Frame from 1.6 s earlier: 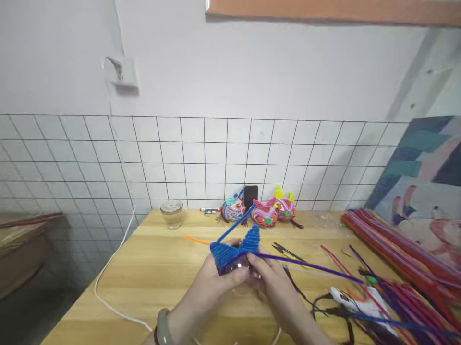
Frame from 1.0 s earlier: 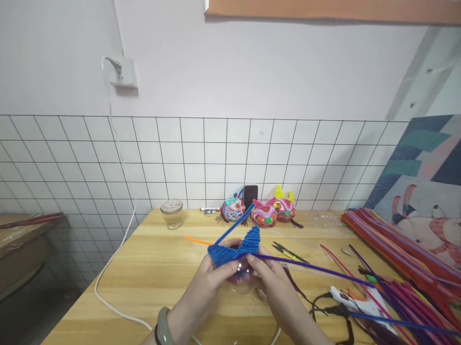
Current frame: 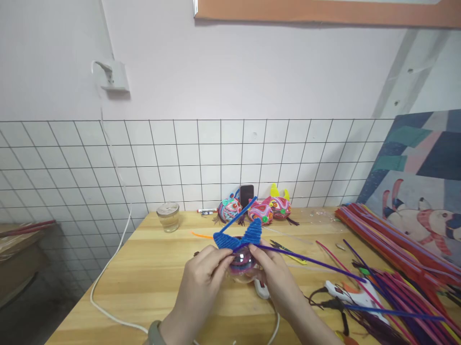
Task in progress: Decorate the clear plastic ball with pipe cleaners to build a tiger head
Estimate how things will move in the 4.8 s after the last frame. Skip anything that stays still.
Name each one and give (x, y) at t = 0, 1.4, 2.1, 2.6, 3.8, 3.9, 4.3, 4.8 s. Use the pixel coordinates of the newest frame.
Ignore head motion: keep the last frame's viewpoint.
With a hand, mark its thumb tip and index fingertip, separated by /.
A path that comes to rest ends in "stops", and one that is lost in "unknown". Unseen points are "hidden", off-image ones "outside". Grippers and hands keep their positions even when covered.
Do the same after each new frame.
clear plastic ball with blue ears and attached pipe cleaners: (243, 257) (238, 257) (258, 237) (252, 243) (233, 267) (232, 267) (243, 258) (275, 242)
left hand: (229, 258)/(236, 255) (227, 264)/(234, 253) (232, 268)/(233, 283) (221, 250)/(225, 250) (232, 259)/(235, 252) (232, 260)/(236, 254) (250, 294)/(223, 231) (243, 297)/(246, 266)
right hand: (247, 242)/(242, 241) (242, 249)/(235, 239) (268, 228)/(260, 231) (261, 231)/(256, 235) (236, 259)/(230, 246) (235, 260)/(230, 245) (259, 252)/(245, 240) (280, 227)/(265, 228)

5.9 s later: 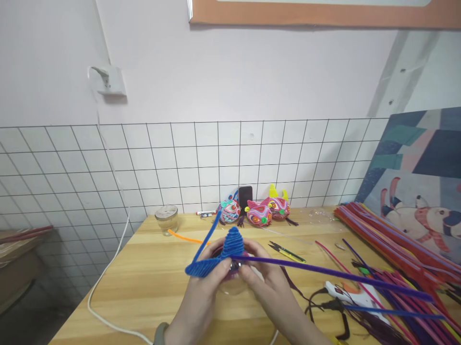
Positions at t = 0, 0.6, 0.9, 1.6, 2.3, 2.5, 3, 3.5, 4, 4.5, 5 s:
clear plastic ball with blue ears and attached pipe cleaners: (228, 265) (220, 259) (224, 261) (220, 258) (224, 257) (225, 256) (228, 252) (235, 246) (228, 256) (220, 260) (221, 262)
left hand: (227, 257)/(228, 240) (220, 251)/(220, 234) (224, 257)/(223, 234) (219, 257)/(220, 234) (223, 253)/(222, 238) (231, 262)/(228, 240) (236, 275)/(232, 240) (232, 266)/(218, 229) (225, 254)/(224, 235) (217, 250)/(218, 239) (213, 250)/(212, 237)
right hand: (239, 265)/(239, 241) (243, 265)/(241, 258) (241, 266)/(240, 269) (234, 266)/(233, 252) (222, 278)/(223, 249) (229, 265)/(230, 249) (233, 259)/(232, 246) (241, 248)/(238, 243) (228, 266)/(230, 249) (221, 287)/(226, 246) (244, 270)/(241, 253)

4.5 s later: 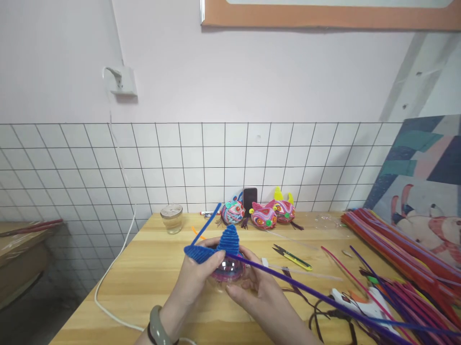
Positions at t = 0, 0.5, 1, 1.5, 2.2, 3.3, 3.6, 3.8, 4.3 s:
clear plastic ball with blue ears and attached pipe cleaners: (225, 261) (227, 263) (229, 266) (233, 269) (234, 270) (237, 263) (207, 240) (206, 239) (208, 249)
white hot glue gun with orange trigger and white cord: (264, 265) (264, 265) (264, 265) (264, 265) (264, 265) (264, 265) (264, 265) (258, 268) (258, 247)
left hand: (224, 251)/(223, 240) (219, 250)/(218, 238) (225, 254)/(222, 238) (227, 255)/(225, 239) (230, 255)/(230, 246) (234, 267)/(226, 234) (207, 238)/(202, 218) (206, 238)/(202, 220) (212, 253)/(208, 223)
right hand: (227, 288)/(231, 247) (251, 271)/(248, 255) (252, 268)/(252, 276) (252, 260)/(253, 270) (252, 257)/(253, 267) (244, 272)/(244, 247) (265, 275)/(273, 283) (262, 285)/(271, 289) (254, 258)/(255, 259)

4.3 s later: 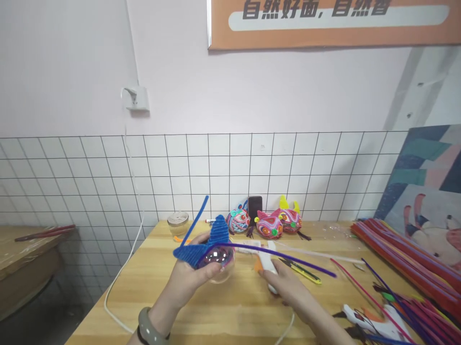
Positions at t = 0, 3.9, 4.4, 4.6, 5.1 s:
clear plastic ball with blue ears and attached pipe cleaners: (215, 257) (202, 259) (203, 259) (203, 259) (191, 249)
white hot glue gun with orange trigger and white cord: (264, 257) hidden hidden hidden (277, 252)
left hand: (220, 261)/(215, 231) (198, 279)/(203, 231) (197, 280)/(202, 233) (196, 281)/(202, 232) (186, 259)/(189, 224)

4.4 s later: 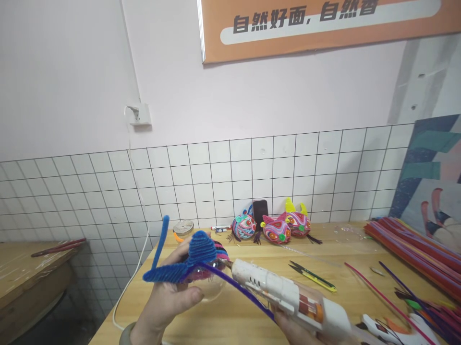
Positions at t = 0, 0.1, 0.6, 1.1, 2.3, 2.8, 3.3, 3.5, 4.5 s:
clear plastic ball with blue ears and attached pipe cleaners: (205, 270) (205, 270) (194, 260) (215, 269) (251, 300) (253, 301) (253, 298) (253, 296) (253, 290)
white hot glue gun with orange trigger and white cord: hidden hidden (283, 259) hidden (289, 315) stops
left hand: (200, 293)/(204, 243) (199, 294)/(204, 242) (189, 270)/(192, 234) (217, 290)/(215, 248) (254, 334)/(248, 271) (256, 333)/(251, 270) (252, 319)/(246, 267) (255, 315)/(250, 269) (247, 292)/(252, 260)

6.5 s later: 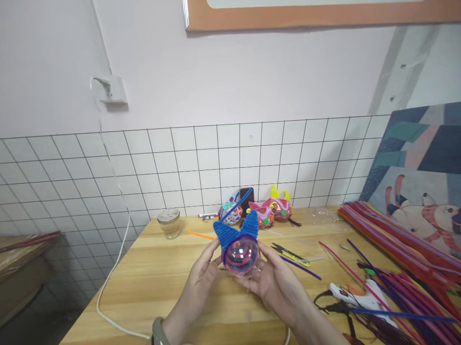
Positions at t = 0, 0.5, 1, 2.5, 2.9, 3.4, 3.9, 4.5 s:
clear plastic ball with blue ears and attached pipe cleaners: (240, 250) (241, 248) (240, 255) (233, 299) (233, 298) (232, 299) (231, 296) (232, 279)
left hand: (214, 258)/(226, 235) (208, 244)/(220, 241) (210, 245)/(207, 231) (226, 298)/(231, 279) (225, 299)/(234, 279) (225, 299)/(231, 280) (227, 294)/(233, 275) (212, 252)/(221, 250)
right hand: (254, 242)/(247, 244) (257, 241)/(250, 241) (252, 243)/(254, 242) (234, 271)/(235, 272) (235, 271)/(236, 270) (235, 273)/(235, 272) (234, 272)/(235, 270) (241, 257)/(241, 257)

